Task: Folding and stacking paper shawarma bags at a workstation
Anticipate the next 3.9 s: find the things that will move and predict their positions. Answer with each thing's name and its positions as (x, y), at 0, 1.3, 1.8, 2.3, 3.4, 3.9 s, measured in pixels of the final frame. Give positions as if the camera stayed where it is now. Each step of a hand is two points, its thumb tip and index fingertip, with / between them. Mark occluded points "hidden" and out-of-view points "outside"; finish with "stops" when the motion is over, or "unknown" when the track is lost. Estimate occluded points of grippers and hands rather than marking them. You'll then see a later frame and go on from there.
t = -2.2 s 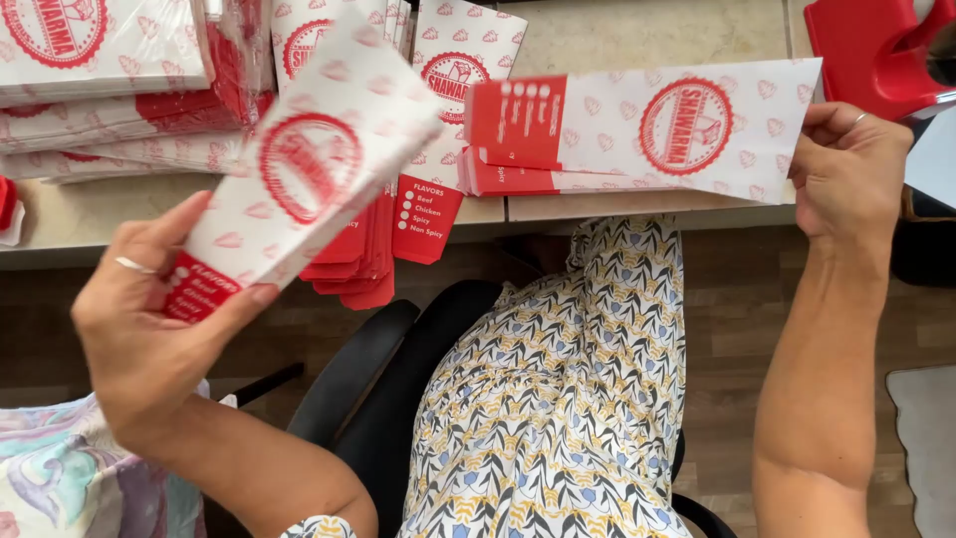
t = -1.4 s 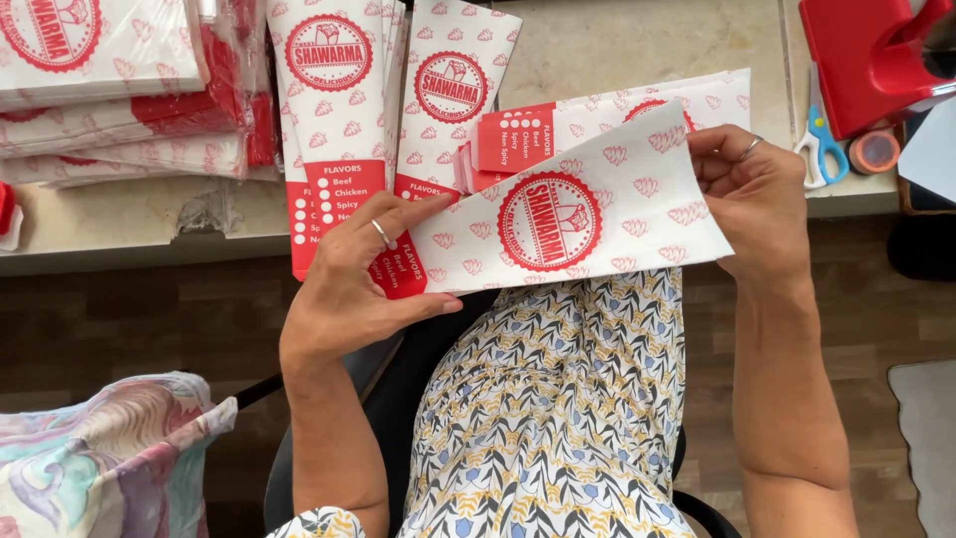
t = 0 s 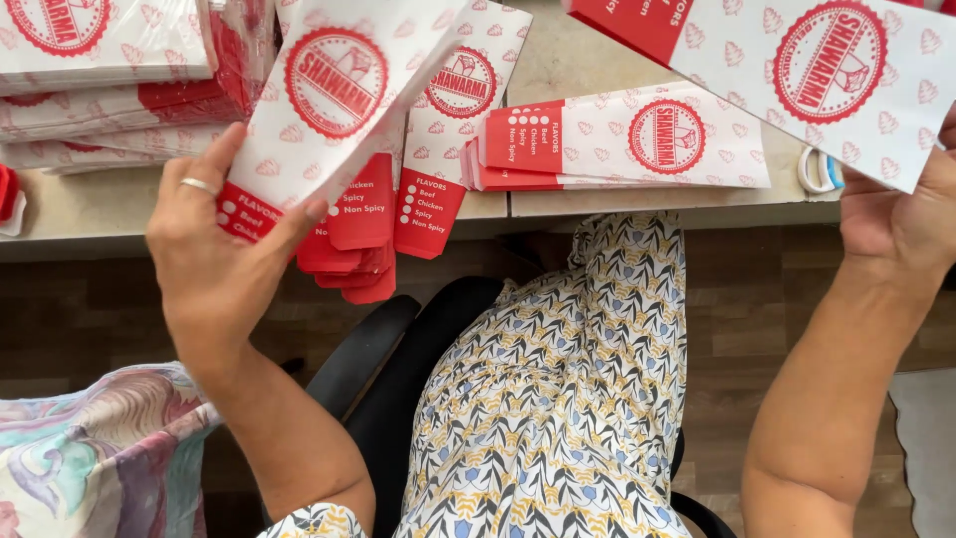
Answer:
nested red and white shawarma bags: (326, 108) (311, 127) stops
red and white shawarma bag: (777, 63) (650, 148) (620, 102) (637, 134) hidden hidden
red and white shawarma bag: hidden hidden (687, 170) (798, 48) (628, 139) (628, 138)
left hand: (319, 198)/(230, 122) (572, 150)/(552, 145) (533, 91)/(533, 83) (577, 199)/(567, 169) (459, 189)/(448, 167) (340, 137)/(324, 128)
right hand: (890, 123)/(928, 83) (722, 126)/(744, 108) (703, 176)/(698, 188) (895, 92)/(876, 66) (613, 184)/(621, 165) (622, 185)/(631, 156)

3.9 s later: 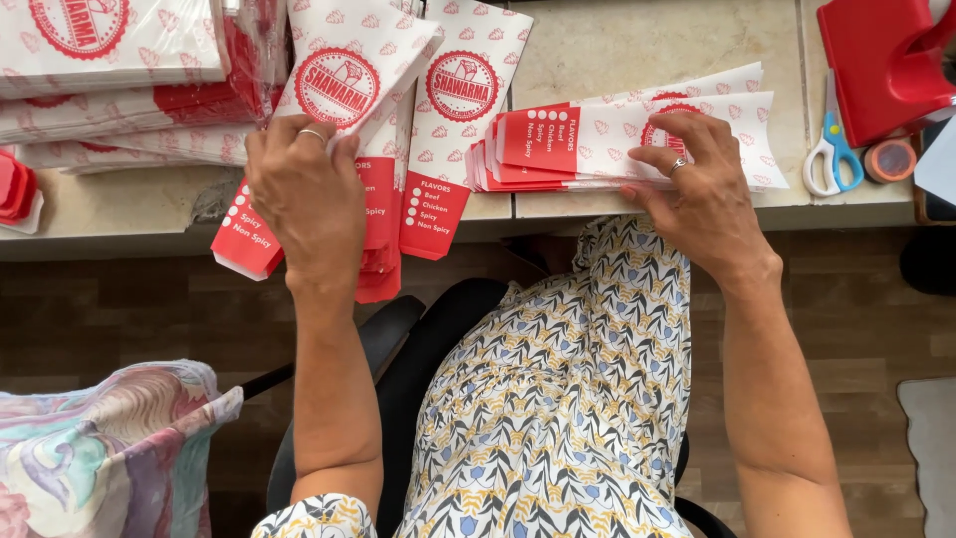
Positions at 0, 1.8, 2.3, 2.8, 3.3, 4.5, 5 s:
nested red and white shawarma bags: (318, 131) hidden (643, 132) (636, 140) (634, 143) (623, 149) (625, 151)
left hand: (346, 139)/(331, 130) (590, 180)/(579, 179) (567, 188)/(531, 198) (566, 216)/(596, 97) (551, 181)/(593, 97) (590, 187)/(588, 118) (434, 244)/(459, 178)

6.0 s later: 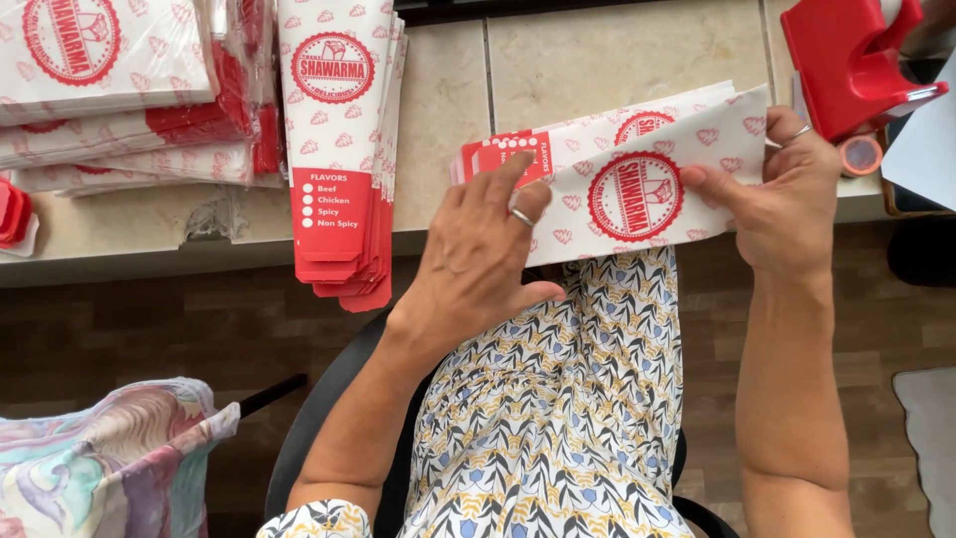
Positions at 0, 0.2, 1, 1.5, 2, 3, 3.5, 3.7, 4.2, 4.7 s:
nested red and white shawarma bags: (605, 202) (605, 207) (595, 220) (283, 154) (569, 217) (492, 166) (594, 165) stops
red and white shawarma bag: hidden hidden hidden (636, 145) (612, 133) hidden hidden hidden hidden hidden
white sheet of paper: (923, 149) (923, 149) (923, 149) (923, 149) (923, 149) (923, 149) (923, 149) outside outside outside
left hand: (560, 296)/(540, 193) (564, 278)/(558, 200) (548, 271)/(546, 188) (288, 233)/(190, 243) (515, 273)/(504, 182) (458, 236)/(412, 148) (563, 207)/(550, 144) stops
right hand: (684, 168)/(726, 132) (697, 176)/(725, 137) (746, 177)/(763, 155) (767, 131)/(774, 131) (680, 189)/(695, 161) (811, 133)/(811, 120) outside outside (861, 191)/outside (877, 190)/outside

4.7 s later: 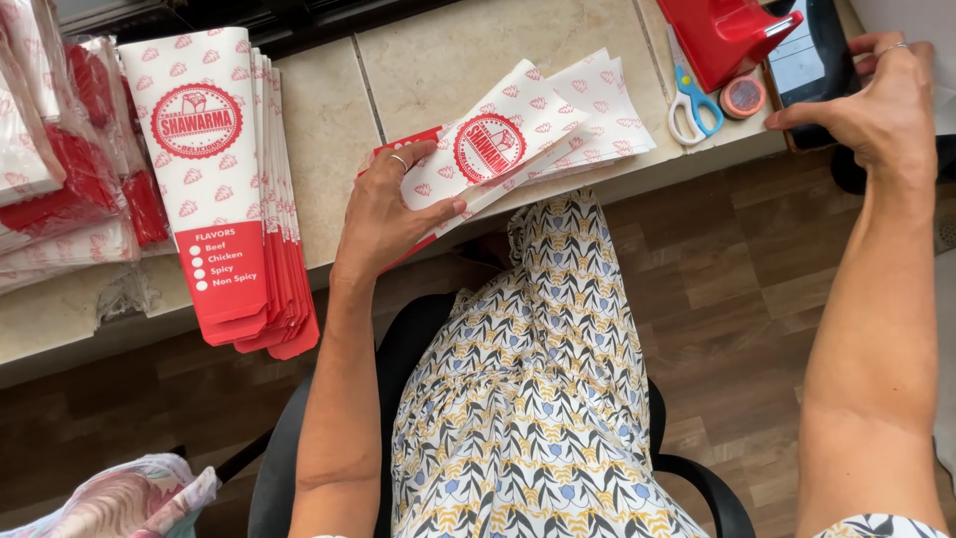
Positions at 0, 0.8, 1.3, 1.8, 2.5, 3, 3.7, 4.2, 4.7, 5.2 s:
nested red and white shawarma bags: (475, 158) (501, 199) (456, 210) (457, 203) (464, 206) (474, 225) (382, 235) (196, 233) (356, 72) (343, 118)
red and white shawarma bag: hidden hidden hidden hidden hidden hidden (554, 150) (526, 124) (544, 150) (536, 190)
white sheet of paper: (914, 22) (892, 74) (892, 74) (924, 44) (908, 54) (848, 73) stops
left hand: (461, 205)/(434, 147) (452, 246)/(439, 161) (410, 271)/(386, 183) (413, 264)/(389, 182) (421, 264)/(399, 184) (423, 288)/(402, 199) (333, 310)/(272, 214) (194, 339)/(60, 270) (368, 123)/(299, 56) (479, 236)/(465, 195)
right hand: (770, 125)/(851, 49) (647, 148)/(647, 118) (726, 110)/(728, 96) (904, 68)/(947, 25) (871, 70)/(890, 42) (566, 201)/(585, 159) (602, 113)/(612, 89) (639, 86)/(646, 82) (681, 144)/(693, 125) (673, 166)/(679, 145)

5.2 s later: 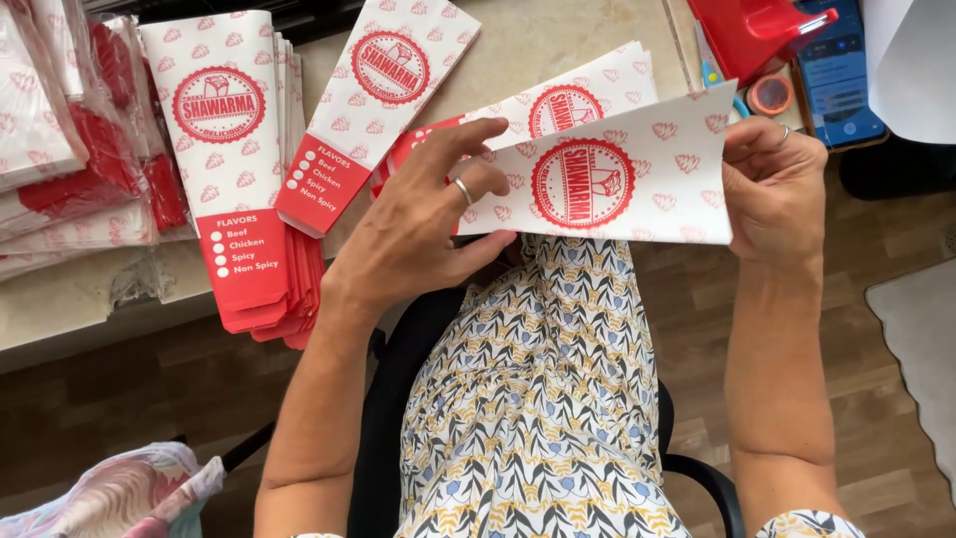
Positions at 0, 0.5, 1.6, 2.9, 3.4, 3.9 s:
nested red and white shawarma bags: (373, 108) (373, 108) (373, 108) (472, 111) (567, 134) (535, 96)
red and white shawarma bag: (568, 185) (530, 134) (528, 146) hidden hidden hidden
left hand: (511, 230)/(500, 187) (476, 143)/(455, 145) (525, 185)/(499, 164) (401, 177)/(374, 170) (446, 188)/(432, 183) (441, 126)/(446, 129)
right hand: (706, 164)/(713, 142) (695, 91)/(711, 64) (754, 9)/(736, 17) (654, 74)/outside (670, 111)/(700, 88) (905, 169)/(855, 133)

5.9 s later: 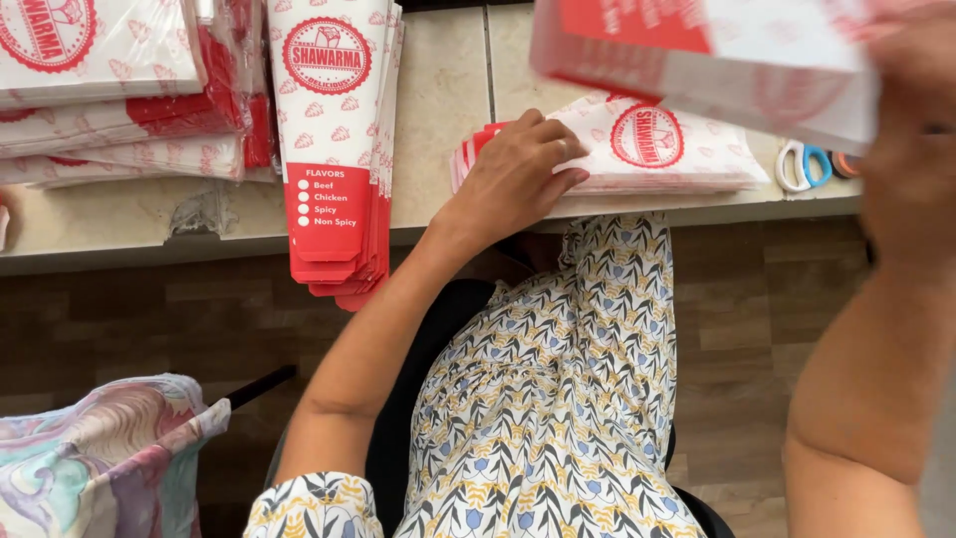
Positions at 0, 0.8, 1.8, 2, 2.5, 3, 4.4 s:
stack of folded shawarma bags: (612, 149) (604, 130) (608, 132) (608, 137) (596, 150) (600, 153) (773, 15)
left hand: (587, 175)/(582, 153) (567, 208)/(554, 152) (583, 204)/(572, 133) (581, 204)/(570, 133) (529, 189)/(575, 94) (546, 202)/(563, 110) (662, 101)/outside
right hand: (884, 61)/(863, 40) (657, 209)/(638, 110) (654, 216)/(675, 186) (736, 169)/(758, 159) (632, 204)/(580, 103) (610, 158)/(601, 95) (643, 127)/(681, 76)

